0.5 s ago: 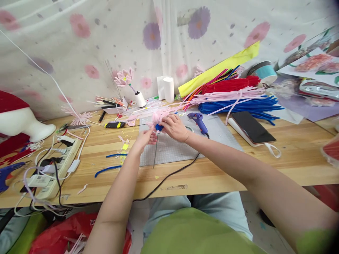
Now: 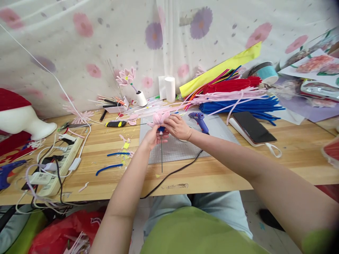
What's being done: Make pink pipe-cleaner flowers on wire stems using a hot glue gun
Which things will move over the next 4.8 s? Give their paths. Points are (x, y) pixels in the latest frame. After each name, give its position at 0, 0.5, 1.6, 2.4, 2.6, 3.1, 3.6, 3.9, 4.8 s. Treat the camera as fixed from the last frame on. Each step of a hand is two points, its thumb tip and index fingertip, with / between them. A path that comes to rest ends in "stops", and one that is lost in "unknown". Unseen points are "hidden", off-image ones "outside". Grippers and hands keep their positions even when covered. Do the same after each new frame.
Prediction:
pink pipe-cleaner flower with blue base on wire stem: (161, 124) (158, 125) (157, 125) (139, 126) (136, 124) (132, 124) (130, 124) (134, 123) (150, 132)
long translucent glue stick: hidden hidden hidden hidden hidden hidden hidden (142, 100) (238, 110)
left hand: (160, 126)/(166, 129) (158, 127)/(162, 130) (158, 127)/(161, 130) (137, 126)/(142, 127) (134, 125)/(138, 125) (130, 124)/(134, 124) (128, 125)/(132, 124) (132, 123)/(136, 124) (148, 132)/(153, 132)
right hand: (165, 129)/(160, 127) (163, 131)/(158, 128) (162, 133)/(158, 132) (169, 124)/(171, 126) (168, 119)/(170, 124) (154, 114)/(153, 115) (151, 112)/(150, 113) (157, 106)/(156, 107) (207, 113)/(208, 113)

